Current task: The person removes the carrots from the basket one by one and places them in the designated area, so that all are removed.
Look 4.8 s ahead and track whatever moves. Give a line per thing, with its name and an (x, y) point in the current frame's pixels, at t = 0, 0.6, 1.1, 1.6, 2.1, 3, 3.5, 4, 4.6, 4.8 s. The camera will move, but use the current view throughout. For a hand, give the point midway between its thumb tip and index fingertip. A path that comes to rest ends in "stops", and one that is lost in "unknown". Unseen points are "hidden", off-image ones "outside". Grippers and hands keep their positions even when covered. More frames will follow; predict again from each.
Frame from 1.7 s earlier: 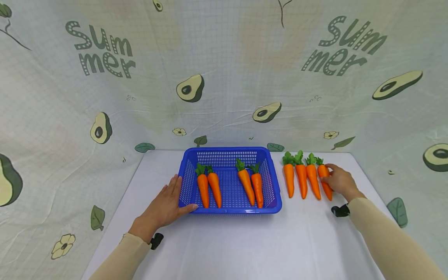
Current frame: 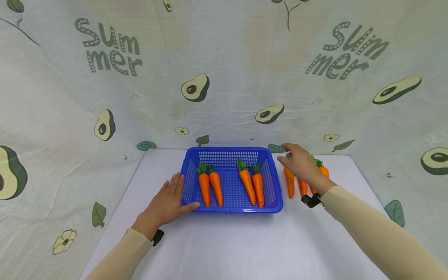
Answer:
orange carrot with green leaves: (216, 185) (216, 185) (216, 185) (213, 186) (221, 182) (229, 170) (241, 163) (264, 163) (295, 171) (301, 180)
right hand: (283, 152) (224, 164) (211, 177) (210, 182) (216, 179) (226, 165) (242, 158) (264, 155) (297, 165) (303, 174)

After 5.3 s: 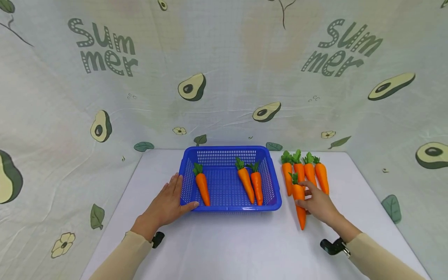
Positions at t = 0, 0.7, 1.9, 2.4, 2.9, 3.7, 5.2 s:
orange carrot with green leaves: (202, 185) (202, 185) (202, 185) (202, 185) (202, 185) (202, 185) (215, 172)
right hand: (302, 196) (301, 204) (302, 189) (280, 160) (217, 167) (200, 179) (212, 167)

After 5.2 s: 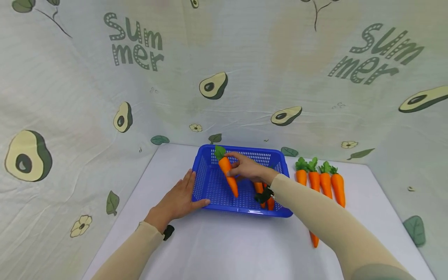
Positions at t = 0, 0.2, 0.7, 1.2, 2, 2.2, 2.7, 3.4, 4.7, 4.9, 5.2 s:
orange carrot with green leaves: (227, 172) (234, 172) (254, 166) (276, 166) (324, 181) (333, 186) (346, 201) (347, 214) (350, 220) (344, 227) (344, 227)
right hand: (225, 167) (232, 166) (252, 158) (273, 159) (315, 173) (324, 178) (335, 196) (335, 206) (334, 212) (335, 208) (326, 188)

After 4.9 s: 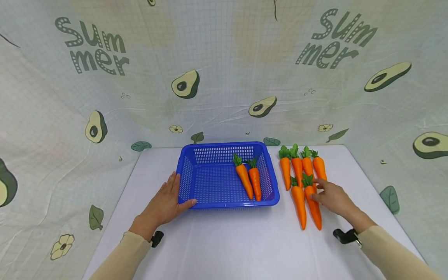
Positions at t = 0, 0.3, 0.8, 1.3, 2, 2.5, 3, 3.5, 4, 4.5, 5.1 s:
orange carrot with green leaves: (244, 176) (244, 176) (244, 176) (244, 176) (228, 183) (224, 178) (226, 171) (234, 163) (254, 155) (276, 154) (305, 161)
right hand: (316, 191) (306, 174) (256, 158) (240, 167) (227, 180) (222, 176) (225, 167) (236, 157) (255, 149) (279, 147) (307, 154)

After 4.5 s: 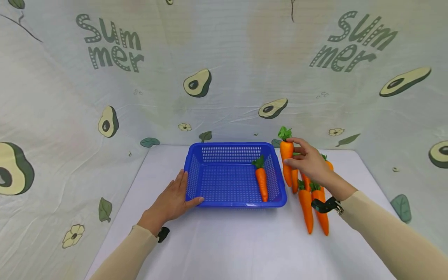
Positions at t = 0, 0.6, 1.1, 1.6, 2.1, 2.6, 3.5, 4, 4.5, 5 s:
orange carrot with green leaves: (287, 157) (316, 165) (332, 183) (335, 202) (335, 206) (334, 206) (338, 212) stops
orange carrot with green leaves: (261, 180) (261, 180) (261, 180) (261, 180) (261, 180) (261, 180) (261, 180) (261, 180) (251, 180) (245, 186)
right hand: (288, 150) (317, 157) (335, 178) (338, 196) (338, 200) (337, 200) (285, 155) (256, 166) (250, 171) (241, 184)

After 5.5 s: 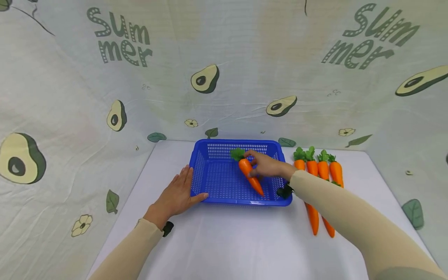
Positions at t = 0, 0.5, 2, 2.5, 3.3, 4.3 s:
orange carrot with green leaves: (249, 172) (255, 163) (337, 171) (358, 200) (357, 205) (358, 206)
right hand: (246, 168) (255, 158) (341, 165) (365, 195) (363, 200) (364, 202)

